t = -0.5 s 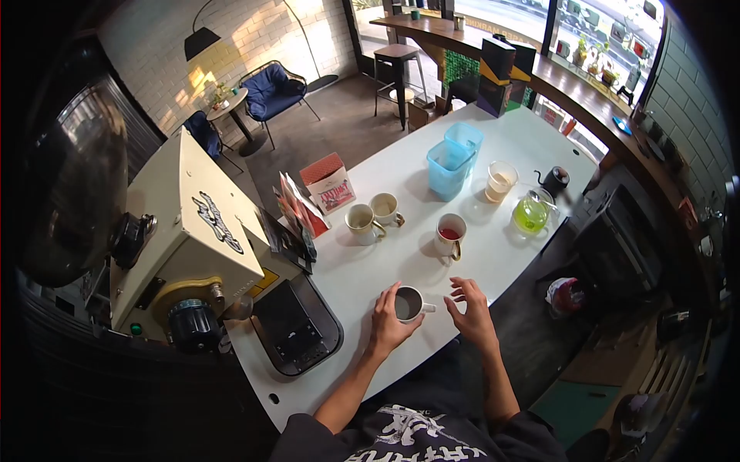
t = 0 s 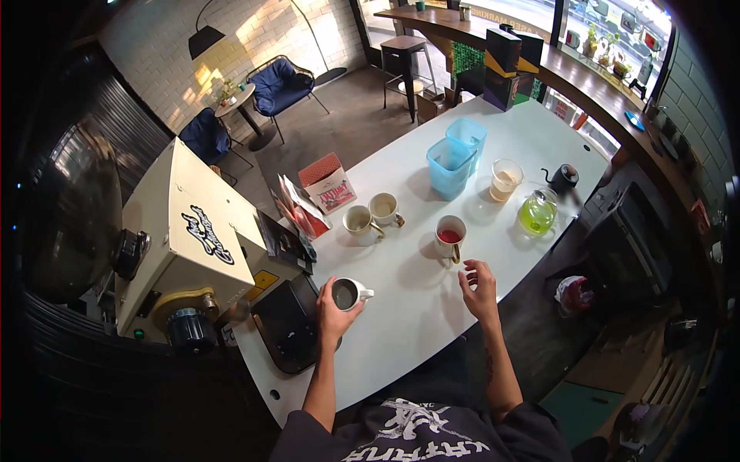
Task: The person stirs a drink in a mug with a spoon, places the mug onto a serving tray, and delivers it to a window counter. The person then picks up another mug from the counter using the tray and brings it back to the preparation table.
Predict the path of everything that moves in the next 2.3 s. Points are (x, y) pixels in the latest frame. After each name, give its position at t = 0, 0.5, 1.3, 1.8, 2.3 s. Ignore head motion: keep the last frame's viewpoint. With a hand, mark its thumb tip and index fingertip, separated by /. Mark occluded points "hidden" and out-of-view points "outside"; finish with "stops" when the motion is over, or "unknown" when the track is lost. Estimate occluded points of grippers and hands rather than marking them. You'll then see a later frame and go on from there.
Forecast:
gold-handled mug with red drink: (450, 236) (449, 235) (446, 237) (469, 231) (488, 224)
left hand: (361, 302)/(335, 276) (352, 291)/(324, 266) (461, 256)/(444, 226) (484, 239)/(471, 210) (498, 233)/(491, 201)
right hand: (460, 274)/(464, 263) (458, 260)/(464, 253) (523, 247)/(523, 248) (509, 246)/(509, 248) (510, 247)/(509, 251)

